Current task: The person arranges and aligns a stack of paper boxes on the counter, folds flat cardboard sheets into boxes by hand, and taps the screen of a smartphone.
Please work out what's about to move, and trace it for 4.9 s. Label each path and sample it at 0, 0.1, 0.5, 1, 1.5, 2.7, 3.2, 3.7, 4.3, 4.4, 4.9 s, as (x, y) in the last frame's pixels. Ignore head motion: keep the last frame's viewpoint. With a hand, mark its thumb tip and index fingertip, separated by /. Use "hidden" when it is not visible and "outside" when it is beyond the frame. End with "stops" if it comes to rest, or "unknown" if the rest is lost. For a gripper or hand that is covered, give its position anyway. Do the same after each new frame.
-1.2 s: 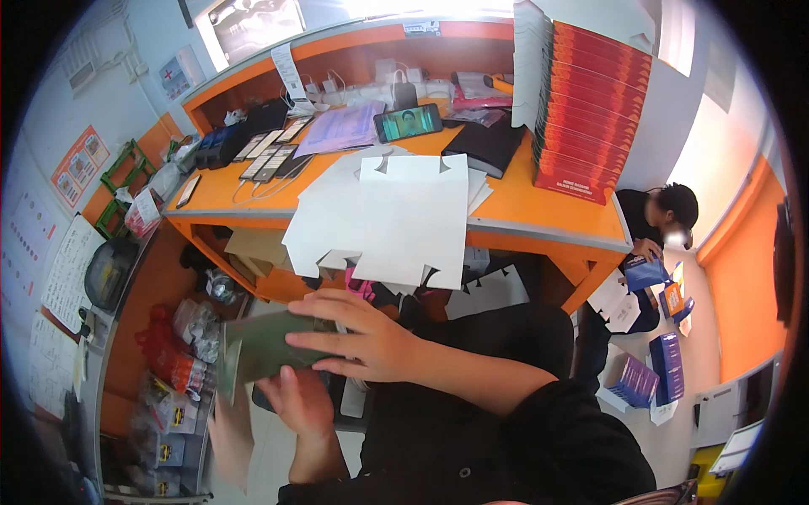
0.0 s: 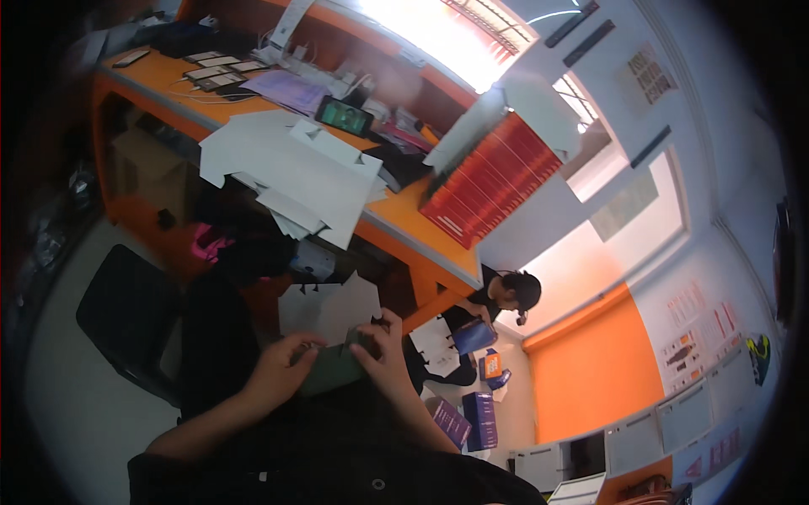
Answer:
red and green paper box with white open lid: (332, 351) (326, 341) (328, 328) (344, 322) (350, 324) (454, 210) stops
left hand: (316, 354)/(321, 339) (317, 347)/(322, 333) (326, 343)/(332, 332) (305, 331)/(298, 289) (324, 373)/(326, 337) (426, 235)/(422, 196) (421, 234)/(421, 190) (400, 253)/(420, 209) (335, 237)/(340, 224) (330, 242)/(338, 228) (158, 291)/(141, 268)
right hand: (350, 346)/(359, 330) (346, 349)/(352, 333) (341, 344)/(340, 334) (397, 322)/(392, 317) (403, 338)/(395, 344) (451, 258)/(469, 248) (450, 257)/(476, 245) (452, 277)/(487, 267) (406, 288)/(417, 268) (402, 289)/(409, 270) (394, 201)/(394, 185)

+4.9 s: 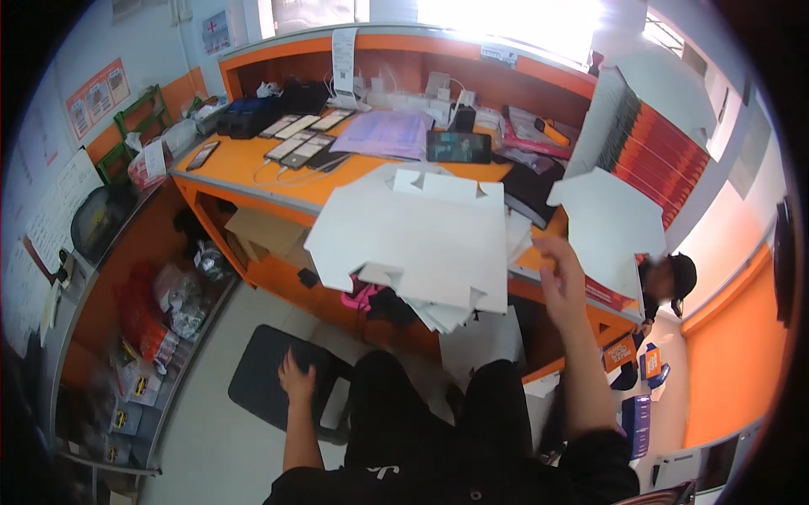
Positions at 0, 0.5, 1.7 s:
left hand: (312, 365)/(290, 347) (316, 398)/(288, 379) (301, 485)/(303, 488)
right hand: (544, 263)/(541, 244) (454, 180)/(463, 167) (443, 192)/(454, 175)

